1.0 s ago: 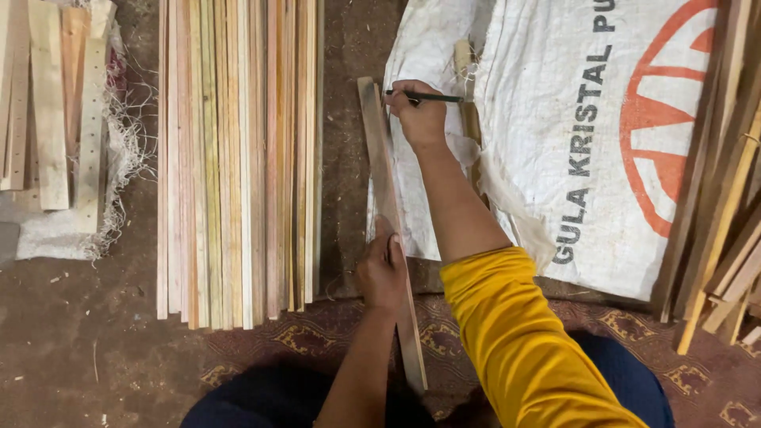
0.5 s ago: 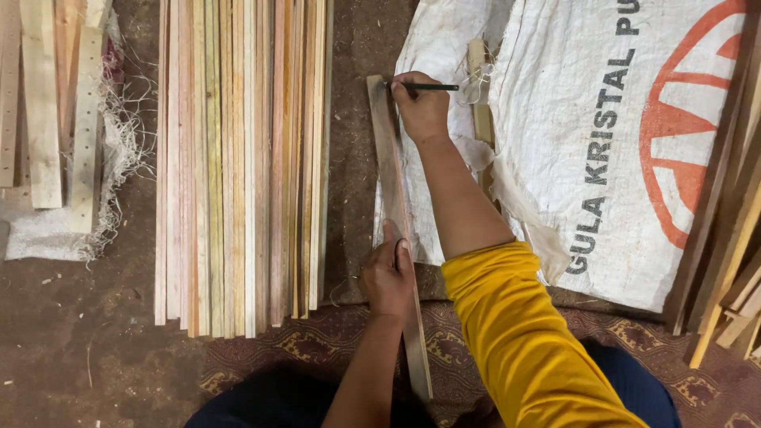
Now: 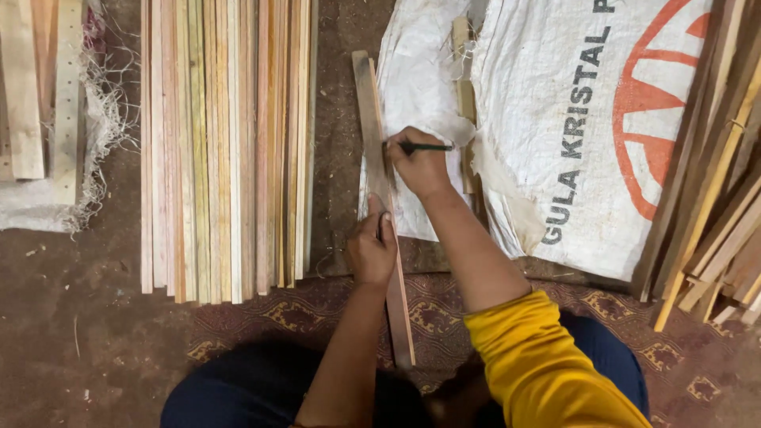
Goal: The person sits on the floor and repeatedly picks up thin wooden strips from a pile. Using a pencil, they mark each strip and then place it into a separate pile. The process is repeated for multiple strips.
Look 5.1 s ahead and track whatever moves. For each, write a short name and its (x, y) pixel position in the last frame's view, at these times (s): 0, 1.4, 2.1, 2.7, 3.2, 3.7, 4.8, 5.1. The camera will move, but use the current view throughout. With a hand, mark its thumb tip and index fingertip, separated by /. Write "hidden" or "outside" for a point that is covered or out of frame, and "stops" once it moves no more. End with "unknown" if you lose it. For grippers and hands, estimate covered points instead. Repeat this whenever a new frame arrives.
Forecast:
dark green pencil: (420, 146) (451, 314) (434, 299) (434, 212) (341, 89) (312, 69) (399, 180) (646, 259)
flat grey-brown wooden template strip: (382, 210) (380, 213) (371, 196) stops
thin pale wooden strip: (391, 212) (393, 211) (393, 205) (391, 237) (295, 101) (287, 82) hidden hidden
left hand: (387, 217)/(378, 200) (383, 218)/(368, 195) (398, 252)/(388, 244) (395, 306)/(387, 290) (306, 257)/(290, 236) (290, 221)/(290, 220) (373, 262)/(368, 253) (472, 308)/(475, 286)
right hand: (393, 150)/(394, 148) (437, 335)/(432, 347) (410, 334)/(417, 330) (398, 228)/(395, 229) (305, 115)/(310, 115) (291, 102)/(307, 93) (389, 191)/(388, 206) (611, 273)/(624, 260)

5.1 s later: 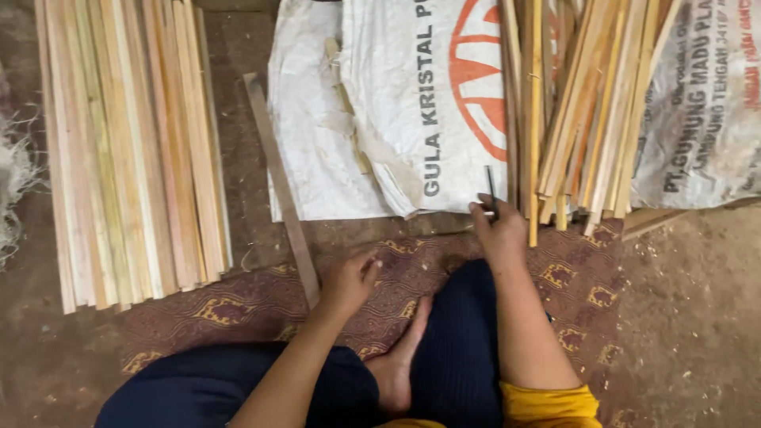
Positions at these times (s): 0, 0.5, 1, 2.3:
dark green pencil: (492, 195) (537, 190) (470, 229) (369, 266)
thin brown wooden strip: hidden (529, 103) (486, 122) (321, 193)
left hand: (377, 266)/(378, 249) (513, 204)/(515, 190) (442, 188)/(433, 175) (321, 264)/(312, 258)
right hand: (473, 212)/(481, 201) (511, 213)/(535, 207) (436, 258)/(437, 253) (353, 289)/(364, 289)

